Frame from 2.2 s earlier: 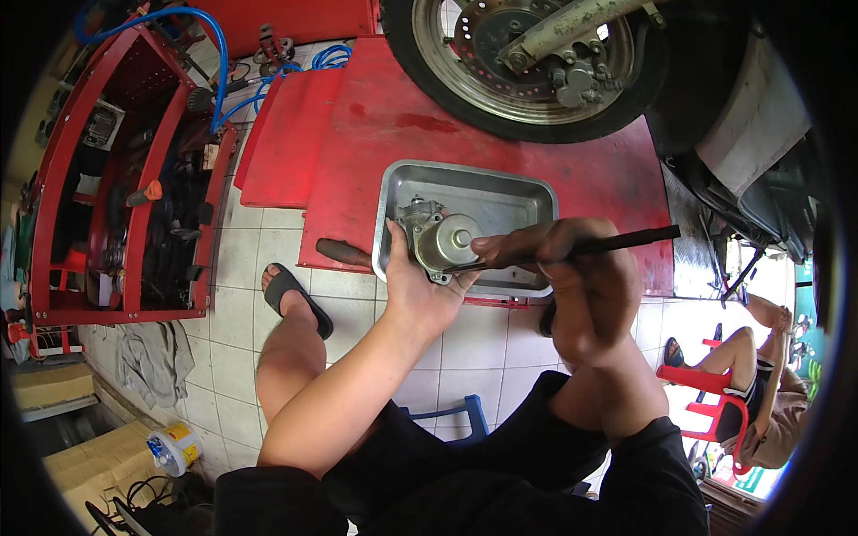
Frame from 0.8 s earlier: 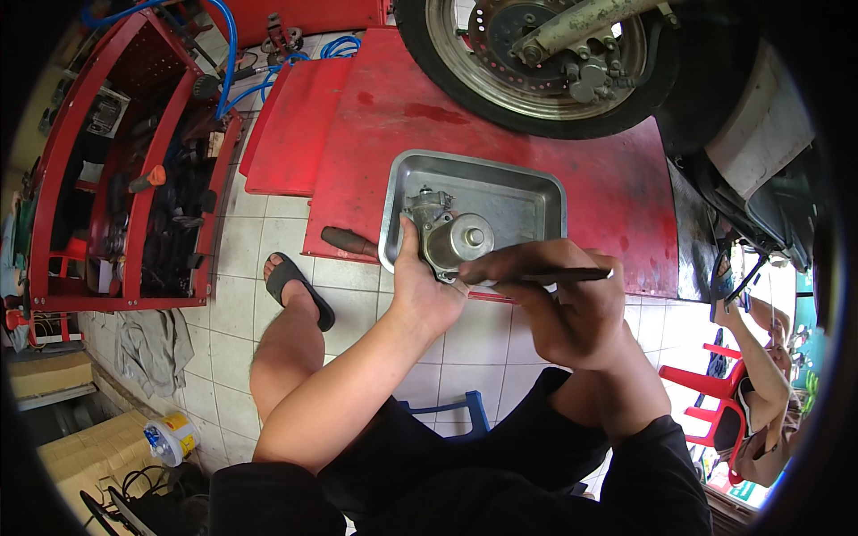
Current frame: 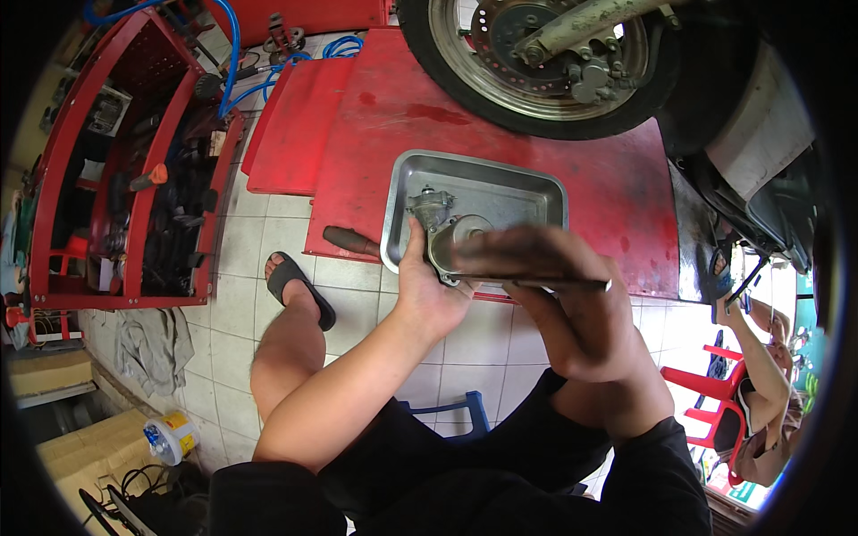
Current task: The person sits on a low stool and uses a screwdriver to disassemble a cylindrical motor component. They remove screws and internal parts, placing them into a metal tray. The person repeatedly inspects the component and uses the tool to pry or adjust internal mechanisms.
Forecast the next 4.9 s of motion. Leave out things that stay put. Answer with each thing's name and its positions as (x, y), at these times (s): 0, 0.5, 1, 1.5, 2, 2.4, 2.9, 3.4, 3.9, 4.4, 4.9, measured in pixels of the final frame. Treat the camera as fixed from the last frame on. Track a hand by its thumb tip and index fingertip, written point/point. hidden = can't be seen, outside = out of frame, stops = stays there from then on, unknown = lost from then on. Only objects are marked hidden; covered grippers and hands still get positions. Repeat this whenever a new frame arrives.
cylindrical metal starter motor: (453, 245) (461, 248) (462, 248) (460, 249) (463, 250) (465, 250) (460, 251) (466, 252) (471, 254) (463, 247) (464, 217)
long black screwdriver: (530, 281) (529, 268) (532, 251) (532, 254) (530, 259) (535, 248) (525, 263) (520, 279) (540, 282) (539, 274) (643, 202)
left hand: (408, 219)/(462, 219) (411, 220)/(466, 219) (409, 218)/(464, 220) (410, 219)/(464, 221) (412, 221)/(467, 224) (412, 221)/(467, 225) (413, 221)/(469, 222) (417, 221)/(469, 226) (422, 222)/(466, 228) (412, 216)/(454, 220) (427, 180)/(461, 194)
right hand: (514, 284)/(503, 244) (524, 273)/(511, 246) (538, 253)/(521, 225) (516, 265)/(513, 227) (530, 266)/(511, 229) (527, 264)/(511, 227) (509, 278)/(501, 247) (520, 284)/(506, 266) (519, 291)/(512, 286) (522, 276)/(522, 274) (646, 194)/(653, 180)

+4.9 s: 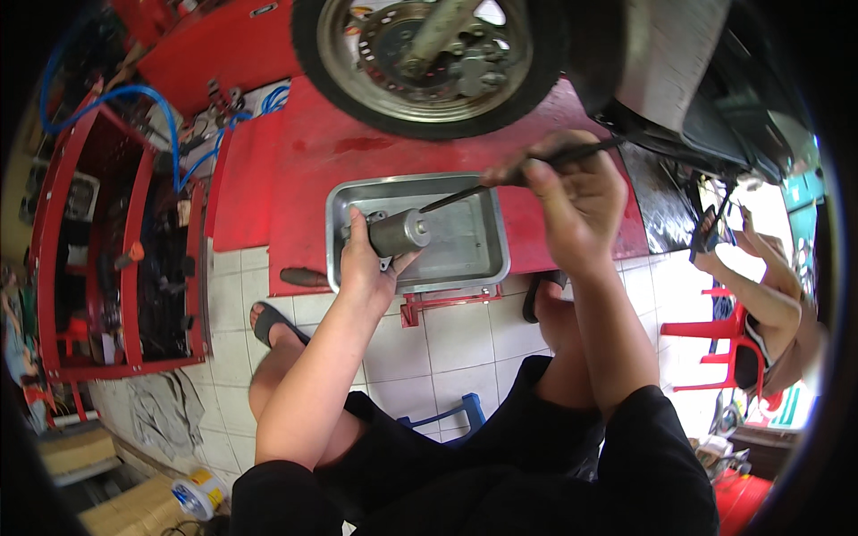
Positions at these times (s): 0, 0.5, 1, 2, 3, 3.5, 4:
cylindrical metal starter motor: (397, 234) (416, 235) (413, 283) (393, 341) (401, 321) (394, 317) (378, 292)
long black screwdriver: (523, 174) (534, 218) (532, 236) (496, 249) (473, 258) (478, 215) (449, 251)
left hand: (354, 210)/(390, 215) (385, 208)/(416, 217) (383, 233)/(429, 243) (363, 273)/(433, 279) (352, 263)/(424, 266) (346, 259)/(416, 260) (333, 242)/(387, 233)
right hand: (524, 165)/(527, 148) (509, 222)/(514, 211) (495, 257)/(504, 237) (472, 274)/(477, 255) (463, 271)/(458, 261) (461, 227)/(464, 212) (414, 269)/(416, 260)

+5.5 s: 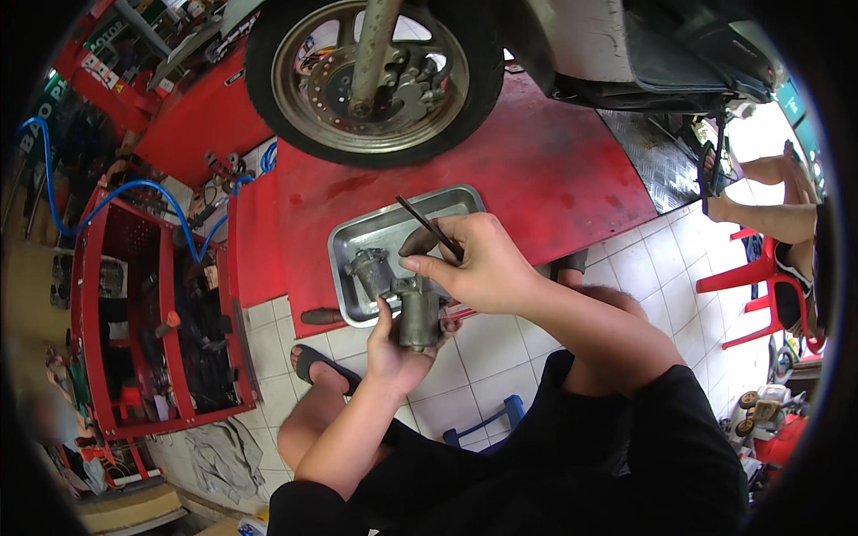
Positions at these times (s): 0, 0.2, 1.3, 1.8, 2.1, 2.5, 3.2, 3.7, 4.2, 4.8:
cylindrical metal starter motor: (418, 315) (408, 312) (406, 326) (406, 325) (408, 327) (411, 329) (413, 324) (414, 324) (412, 329) (412, 335)
long black screwdriver: (442, 237) (433, 260) (432, 303) (425, 302) (440, 312) (439, 318) (452, 253) (464, 302) (429, 303) (433, 302)
left hand: (371, 295)/(425, 287) (354, 289)/(417, 281) (369, 302)/(391, 278) (368, 300)/(390, 277) (372, 302)/(392, 278) (377, 303)/(396, 278) (382, 296)/(430, 300) (379, 294)/(424, 300) (376, 305)/(405, 283) (379, 312)/(400, 284)
right hand: (412, 264)/(416, 253) (410, 288)/(408, 274) (402, 311)/(395, 300) (403, 311)/(393, 299) (410, 314)/(406, 298) (418, 317)/(404, 303) (439, 262)/(425, 249) (450, 313)/(434, 303) (417, 328)/(406, 298) (403, 329)/(401, 304)

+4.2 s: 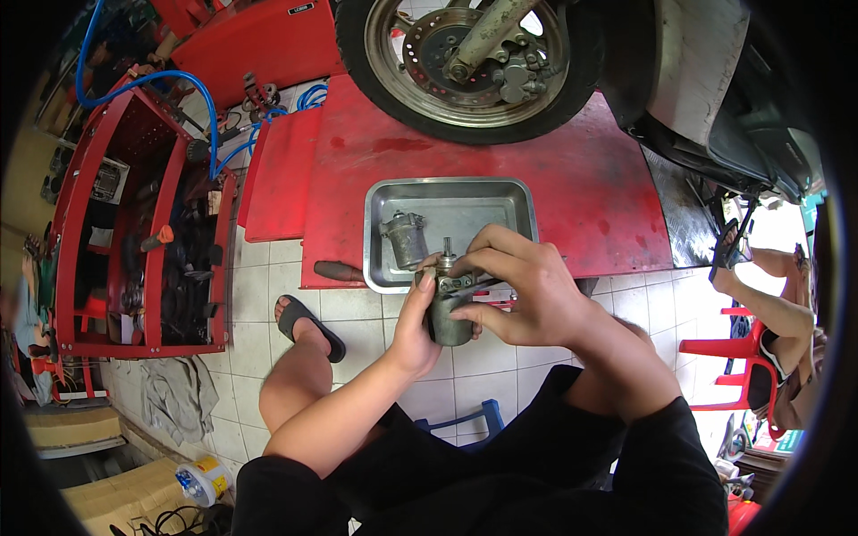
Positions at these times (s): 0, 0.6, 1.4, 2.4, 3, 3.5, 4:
cylindrical metal starter motor: (450, 307) (449, 313) (451, 313) (452, 316) (454, 313) (438, 299) (437, 290)
long black screwdriver: (491, 283) (491, 284) (485, 295) (489, 296) (495, 281) (486, 314) (472, 324)
left hand: (423, 272)/(451, 258) (426, 280)/(446, 258) (416, 273)/(447, 256) (412, 277)/(447, 259) (420, 277)/(460, 267) (395, 266)/(452, 268) (389, 266)/(446, 264)
right hand: (469, 306)/(469, 271) (451, 304)/(459, 277) (452, 300)/(457, 281) (452, 302)/(456, 289) (463, 303)/(467, 265) (463, 331)/(453, 313) (457, 326)/(449, 313)

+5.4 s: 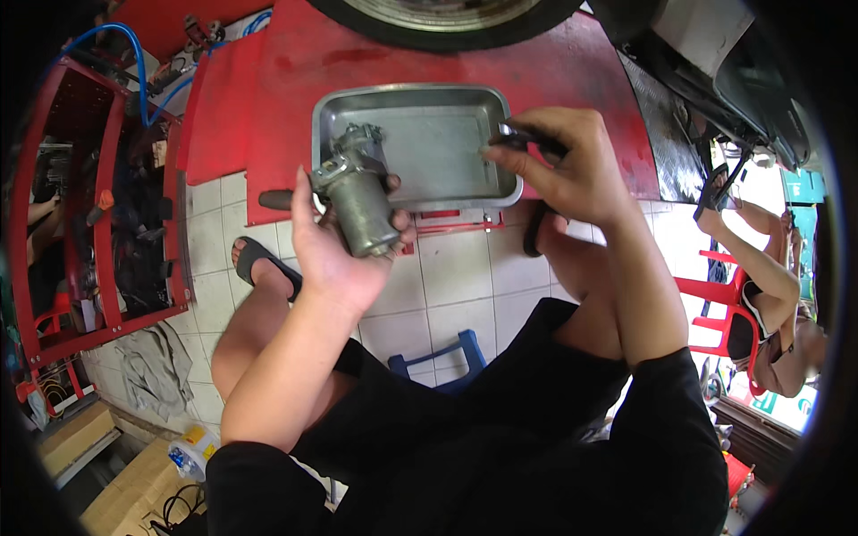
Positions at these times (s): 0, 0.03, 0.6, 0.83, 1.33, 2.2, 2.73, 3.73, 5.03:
cylindrical metal starter motor: (358, 201) (357, 201) (326, 208) (313, 219) (317, 218) (356, 170) (414, 211) (410, 210) (416, 221)
long black screwdriver: (526, 138) (526, 138) (481, 254) (461, 258) (460, 264) (492, 182) (473, 166) (472, 177) (577, 166)
left hand: (305, 171)/(379, 166) (301, 170)/(376, 166) (270, 184)/(338, 174) (251, 195)/(321, 181) (258, 190)/(333, 177) (298, 137)/(366, 139) (382, 161)/(412, 169) (387, 170)/(388, 163) (382, 171)/(432, 200)
right hand: (496, 156)/(504, 136) (503, 157)/(511, 138) (463, 274)/(471, 263) (446, 269)/(454, 261) (435, 263)/(443, 257) (456, 212)/(453, 202) (430, 172)/(433, 148) (435, 199)/(440, 176) (591, 164)/(583, 149)

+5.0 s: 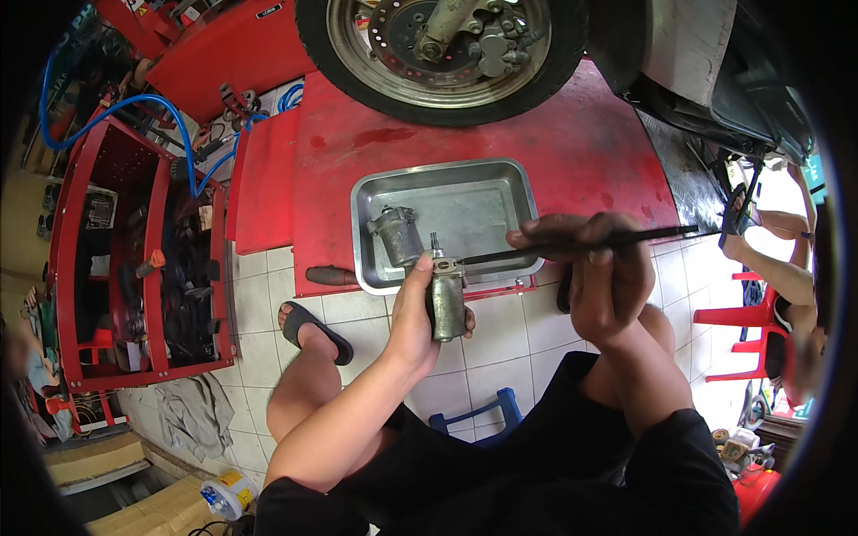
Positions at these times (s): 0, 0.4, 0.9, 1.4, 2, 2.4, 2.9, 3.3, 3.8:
cylindrical metal starter motor: (446, 297) (451, 299) (451, 300) (458, 303) (459, 314) (458, 315) (459, 315) (459, 312) (445, 287)
long black screwdriver: (576, 245) (570, 264) (562, 281) (562, 294) (549, 273) (546, 252) (552, 252) (561, 244) (515, 222)
left hand: (414, 255)/(460, 277) (425, 258)/(462, 282) (438, 259)/(446, 268) (436, 263)/(454, 275) (437, 269)/(465, 290) (435, 269)/(464, 292) (439, 272)/(458, 288) (432, 266)/(464, 287) (413, 243)/(453, 267)
right hand: (590, 240)/(580, 230) (585, 261)/(572, 256) (534, 278)/(536, 276) (508, 299)/(511, 267) (506, 289)/(502, 234) (512, 278)/(508, 232) (522, 274)/(514, 271) (518, 268)/(516, 253) (522, 237)/(519, 228)

